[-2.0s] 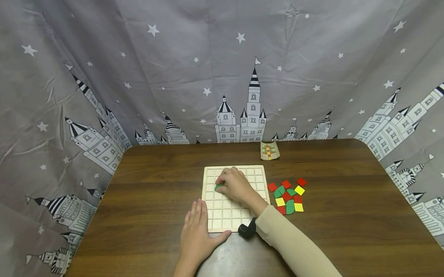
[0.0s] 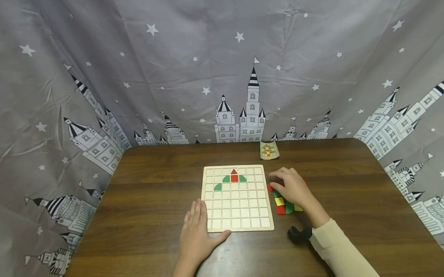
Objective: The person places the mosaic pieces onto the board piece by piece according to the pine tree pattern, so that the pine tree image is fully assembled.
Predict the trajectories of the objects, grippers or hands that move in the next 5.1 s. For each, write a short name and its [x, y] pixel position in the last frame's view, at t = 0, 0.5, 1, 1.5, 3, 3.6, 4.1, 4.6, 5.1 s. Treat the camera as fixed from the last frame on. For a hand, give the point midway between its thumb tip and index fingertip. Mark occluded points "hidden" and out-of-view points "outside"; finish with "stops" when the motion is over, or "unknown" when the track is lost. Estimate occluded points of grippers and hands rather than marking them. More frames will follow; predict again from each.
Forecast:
red square mosaic piece: [301, 182] [301, 182] [301, 180] [300, 177] [227, 182] [226, 185] stops
right hand: [261, 180] [291, 180] [290, 180] [287, 177] [214, 184] [215, 186] [214, 186] [215, 187] [220, 185]

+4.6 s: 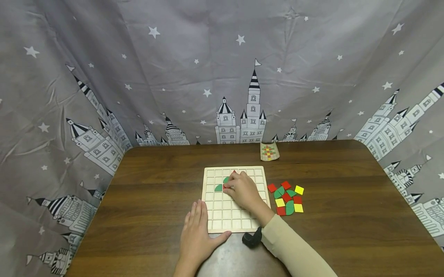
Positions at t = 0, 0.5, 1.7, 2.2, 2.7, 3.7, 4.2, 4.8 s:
yellow square mosaic piece: [299, 189] [299, 189] [300, 189] [299, 186] [270, 180] [235, 186] stops
right hand: [215, 188] [221, 186] [293, 189] [290, 185] [261, 179] [226, 186] [225, 187] [226, 190]

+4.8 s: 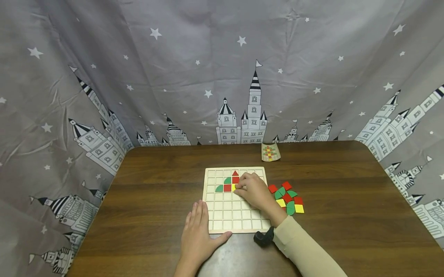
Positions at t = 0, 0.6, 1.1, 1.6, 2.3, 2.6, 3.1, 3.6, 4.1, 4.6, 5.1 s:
red square mosaic piece: [287, 186] [287, 186] [287, 186] [289, 185] [256, 183] [246, 185] stops
right hand: [226, 191] [260, 178] [276, 184] [277, 186] [244, 181] [234, 184] [233, 186] [233, 187] [233, 189] [246, 185] [279, 189]

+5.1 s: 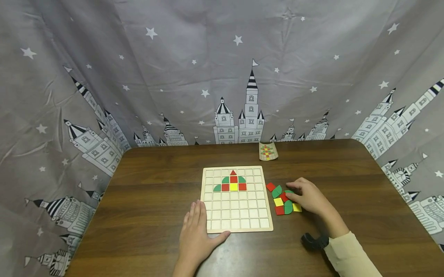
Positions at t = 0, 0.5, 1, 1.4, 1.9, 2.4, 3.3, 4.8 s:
green quarter-circle mosaic piece: [289, 192] [291, 193] [287, 185] [262, 182] [250, 185] stops
right hand: [277, 188] [278, 193] [273, 185] [249, 184] [238, 186] stops

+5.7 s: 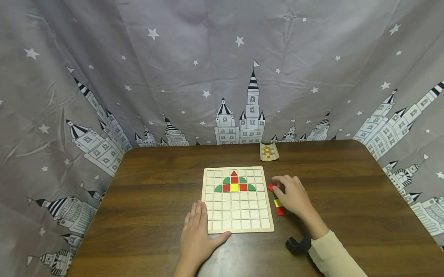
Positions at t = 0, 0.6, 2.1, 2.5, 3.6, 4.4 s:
right hand: [263, 183] [278, 201] [275, 194] [272, 191] [271, 190] [267, 194]

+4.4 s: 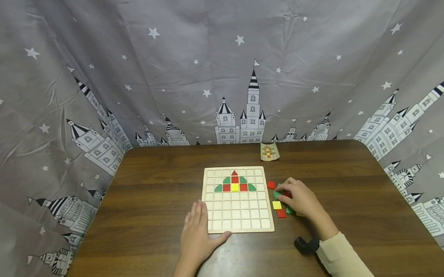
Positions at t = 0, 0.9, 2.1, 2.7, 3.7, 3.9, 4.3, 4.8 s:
green quarter-circle mosaic piece: [277, 194] [276, 195] [237, 193] [228, 195] stops
right hand: [267, 194] [264, 194] [228, 194] [216, 196] [216, 198] [218, 197] [253, 179] [260, 185]

